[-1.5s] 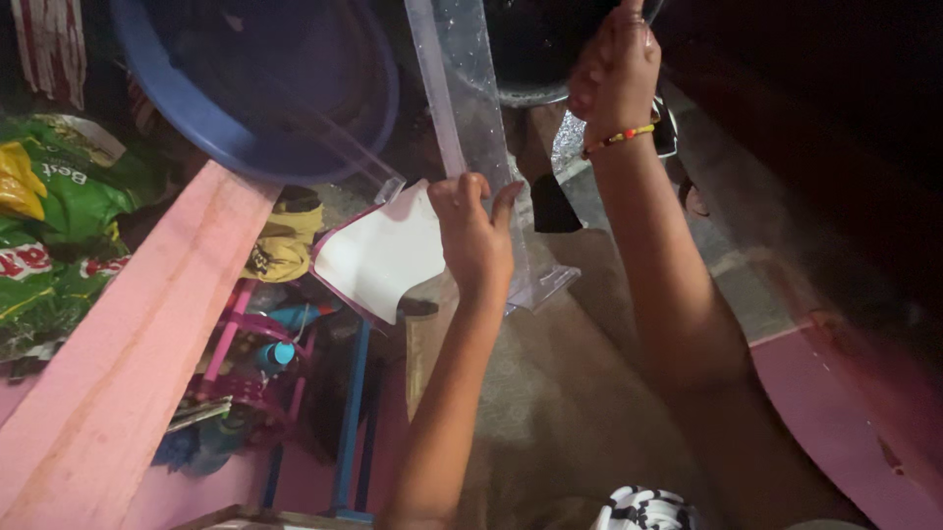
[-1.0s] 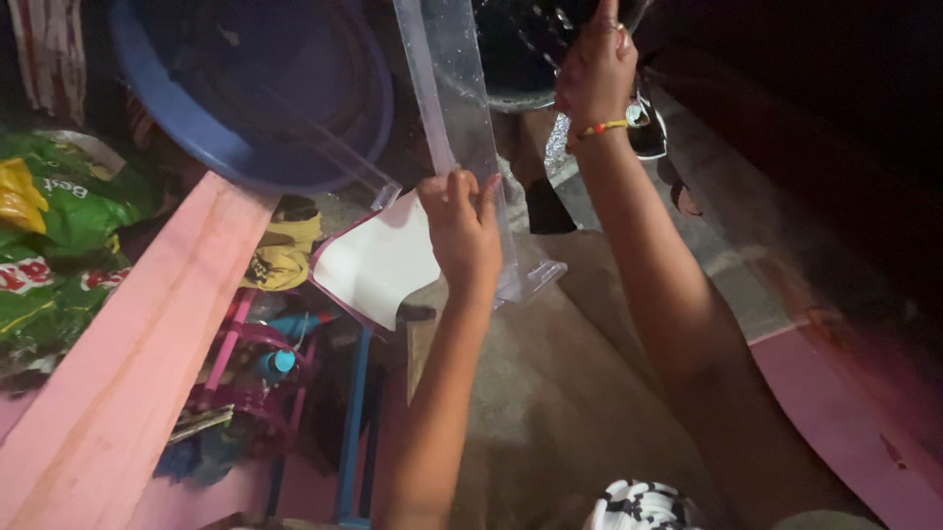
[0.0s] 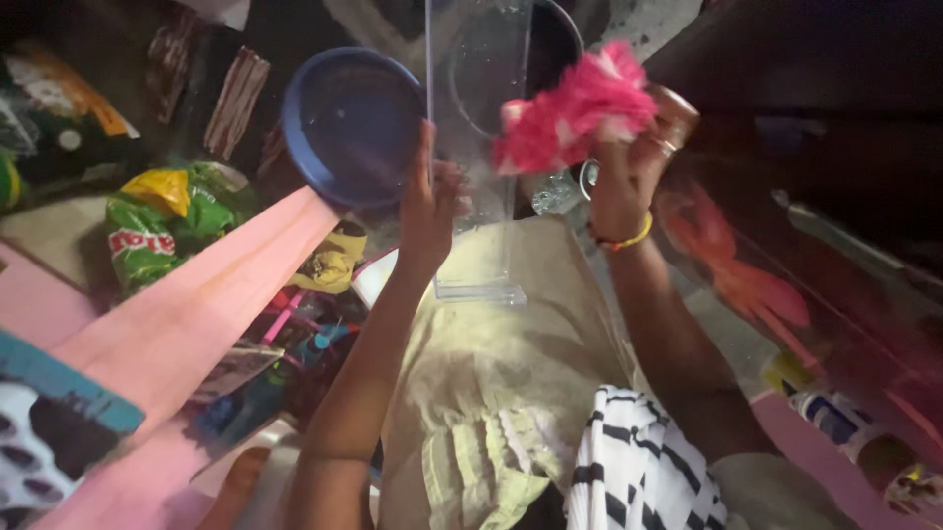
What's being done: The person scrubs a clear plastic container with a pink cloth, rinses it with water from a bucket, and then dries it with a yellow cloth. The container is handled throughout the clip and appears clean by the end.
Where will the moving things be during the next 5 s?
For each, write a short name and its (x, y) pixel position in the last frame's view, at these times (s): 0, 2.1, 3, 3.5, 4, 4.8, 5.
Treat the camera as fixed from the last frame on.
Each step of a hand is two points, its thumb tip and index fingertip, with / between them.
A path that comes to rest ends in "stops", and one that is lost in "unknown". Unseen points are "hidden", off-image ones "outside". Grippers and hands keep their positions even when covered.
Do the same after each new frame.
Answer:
clear plastic fridge door bin: (477, 118) (544, 203) (497, 250) (486, 245) (488, 224) (533, 209) (535, 207)
pink cloth: (578, 110) (525, 127) (455, 357) (475, 354) (519, 302) (583, 112) (497, 237)
left hand: (452, 173)/(440, 153) (488, 241)/(484, 183) (466, 223)/(456, 176) (452, 199)/(451, 180) (441, 201)/(427, 153) (478, 255)/(478, 196) (468, 255)/(468, 200)
right hand: (593, 126)/(634, 80) (514, 95)/(544, 45) (481, 397)/(447, 375) (499, 381)/(481, 360) (513, 321)/(499, 310) (568, 170)/(550, 130) (517, 303)/(485, 254)

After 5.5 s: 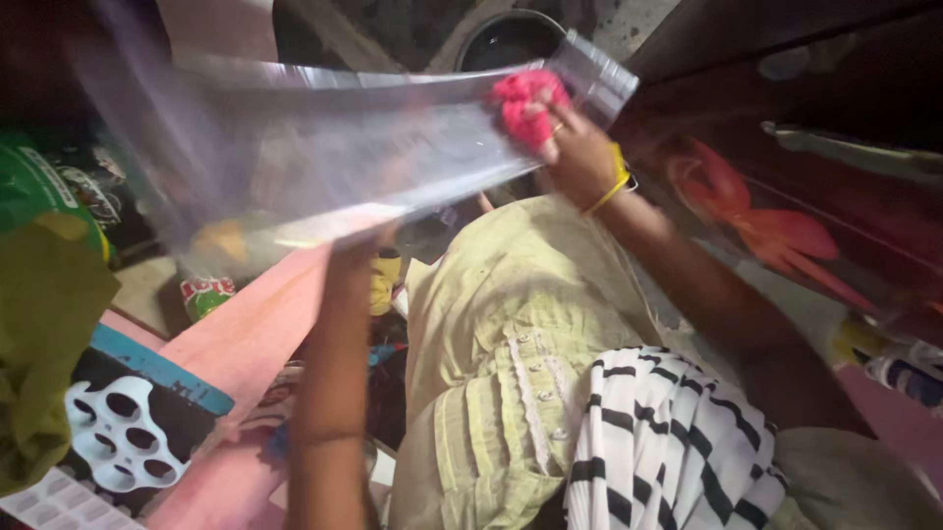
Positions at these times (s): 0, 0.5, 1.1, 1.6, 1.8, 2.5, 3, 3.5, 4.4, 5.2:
clear plastic fridge door bin: (354, 155) (399, 115) (429, 117) (439, 111) (442, 111) (391, 96) (398, 78) (391, 46) (522, 97) (516, 96)
pink cloth: (528, 106) (536, 178) (524, 202) (495, 169) (503, 160) (529, 215) (470, 125) (527, 158) outside outside
left hand: (433, 207)/(424, 119) (444, 146)/(403, 92) (471, 144)/(394, 81) (472, 137)/(387, 78) (482, 135)/(406, 70) (433, 120)/(377, 77) (436, 117)/(371, 76) (363, 100)/(326, 41) (450, 96)/(486, 124) (476, 153)/(487, 176)
right hand: (543, 149)/(532, 113) (519, 205)/(513, 167) (513, 228)/(511, 185) (507, 216)/(506, 189) (504, 208)/(503, 180) (550, 221)/(549, 193) (475, 211)/(465, 162) (533, 176)/(535, 148) outside outside

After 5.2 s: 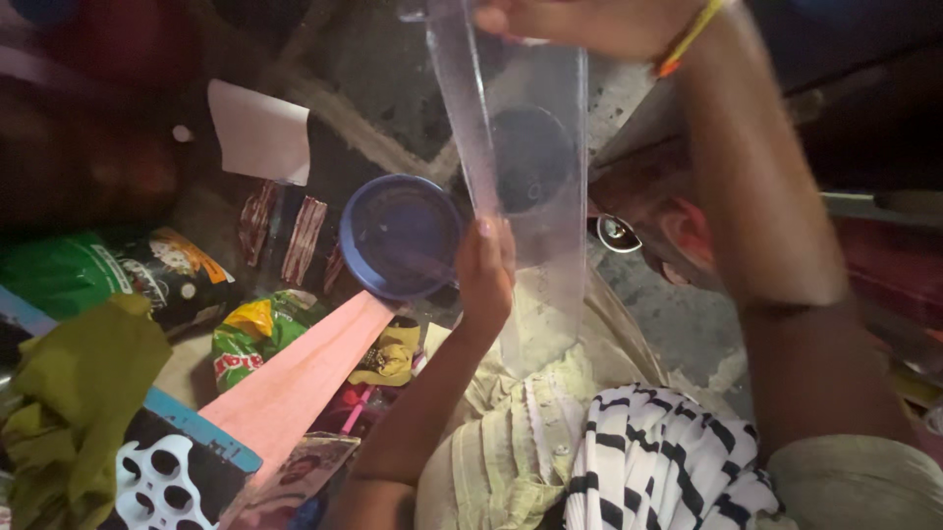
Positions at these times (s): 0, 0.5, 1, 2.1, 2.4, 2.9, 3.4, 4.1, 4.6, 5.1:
clear plastic fridge door bin: (523, 177) (530, 193) (497, 228) (491, 212) (511, 190) (464, 149) (468, 192) (518, 188) (531, 228) (474, 203)
pink cloth: (557, 88) (583, 123) (561, 195) (523, 251) (511, 176) (532, 225) (540, 160) (570, 173) (570, 240) (570, 314)
left hand: (492, 224)/(504, 242) (556, 217)/(533, 159) (565, 267)/(550, 226) (537, 237)/(531, 205) (470, 228)/(500, 193) (463, 216)/(483, 186) (388, 205)/(424, 175) (455, 171)/(471, 162) (486, 187)/(516, 211) (426, 189)/(454, 211)
right hand: (463, 34)/(481, 24) (577, 169)/(585, 75) (573, 207)/(568, 188) (562, 251)/(542, 253) (579, 198)/(564, 160) (519, 248)/(520, 211) (515, 196)/(501, 160) (579, 150)/(568, 147) unknown

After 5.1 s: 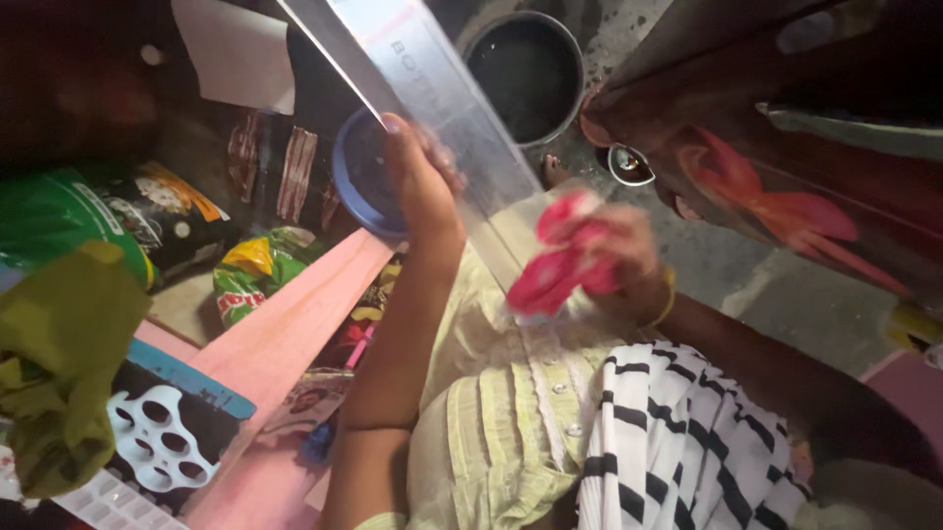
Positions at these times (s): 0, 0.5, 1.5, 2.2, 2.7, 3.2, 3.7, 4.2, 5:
clear plastic fridge door bin: (449, 132) (517, 172) (482, 156) (432, 146) (425, 114) (493, 111) (519, 105) (509, 119) (544, 99)
pink cloth: (563, 258) (567, 251) (576, 238) (650, 160) (527, 212) (593, 164) (515, 260) (491, 225) outside
left hand: (390, 119)/(427, 144) (431, 116)/(496, 101) (389, 155)/(419, 174) (344, 157)/(381, 177) (339, 142)/(376, 156) (413, 100)/(472, 98) (500, 140)/(496, 88) (490, 123)/(492, 74) (488, 150)/(508, 97)
right hand: (569, 280)/(561, 253) (496, 83)/(480, 39) (556, 278)/(550, 262) (651, 178)/(667, 155) (533, 245)/(554, 220) (600, 194)/(587, 134) (536, 274)/(509, 238) (520, 248)/(493, 227) (569, 38)/(561, 8)

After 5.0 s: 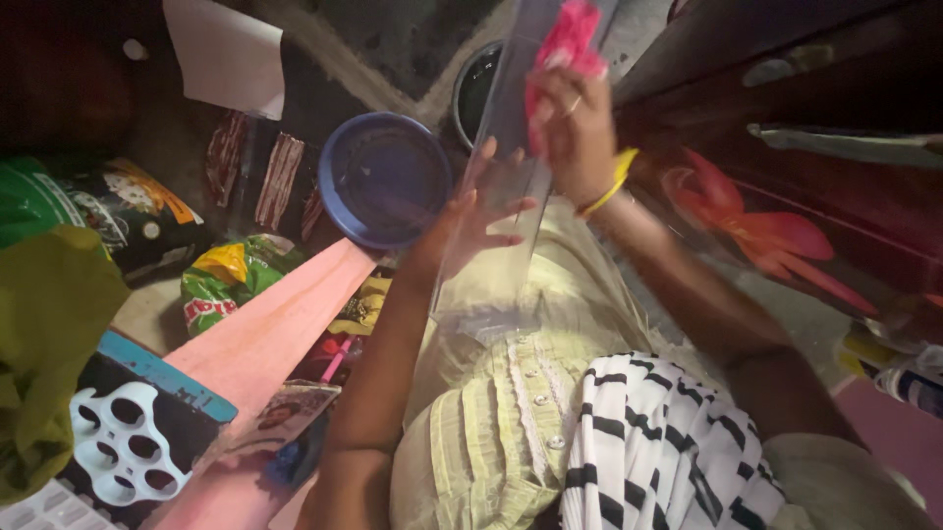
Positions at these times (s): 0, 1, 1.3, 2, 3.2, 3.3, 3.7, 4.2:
clear plastic fridge door bin: (519, 155) (488, 148) (477, 161) (435, 210) (207, 360) (195, 366) stops
pink cloth: (566, 62) (490, 156) (602, 39) (440, 25) outside stops
olive-yellow cloth: (50, 346) (50, 346) (50, 346) (50, 346) outside outside outside outside
left hand: (464, 195)/(486, 147) (468, 228)/(456, 155) (472, 236)/(452, 170) (455, 296)/(417, 231) (252, 397)/(207, 366) (245, 404)/(201, 371) (246, 413)/(212, 376) (237, 422)/(210, 381)
right hand: (545, 105)/(540, 79) (493, 194)/(490, 176) (638, 43)/(642, 10) (419, 7)/(431, 6) outside outside outside outside

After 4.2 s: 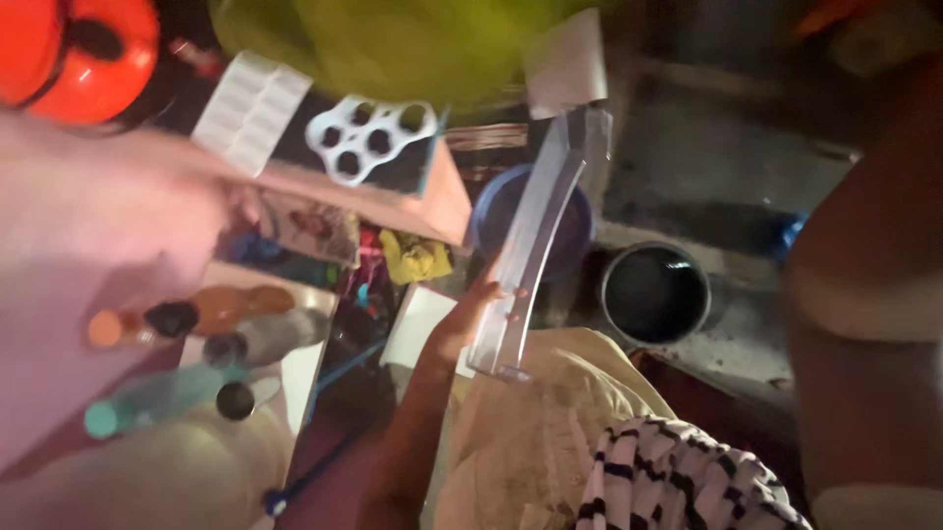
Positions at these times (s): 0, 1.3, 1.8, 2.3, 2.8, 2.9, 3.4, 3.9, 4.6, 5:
clear plastic fridge door bin: (533, 236) (750, 297) (842, 325) (836, 288) (737, 287) (739, 290) (792, 285) (819, 282) (877, 321) (872, 330)
olive-yellow cloth: (398, 41) (864, 276) (922, 220) (689, 365) outside (910, 351) (849, 370) outside outside outside
left hand: (505, 286)/(510, 243) (736, 279)/(739, 258) (798, 369)/(804, 289) (762, 325)/(787, 281) (710, 316)/(717, 247) (717, 315)/(721, 242) (773, 308)/(783, 222) (803, 293)/(826, 218) (831, 352)/(866, 273) (813, 385)/(854, 299)
right hand: outside (853, 337)/(862, 306) (870, 221)/(886, 215) (718, 408)/(706, 388) outside/(931, 338) outside/(924, 333) (888, 395)/(908, 364) outside outside outside

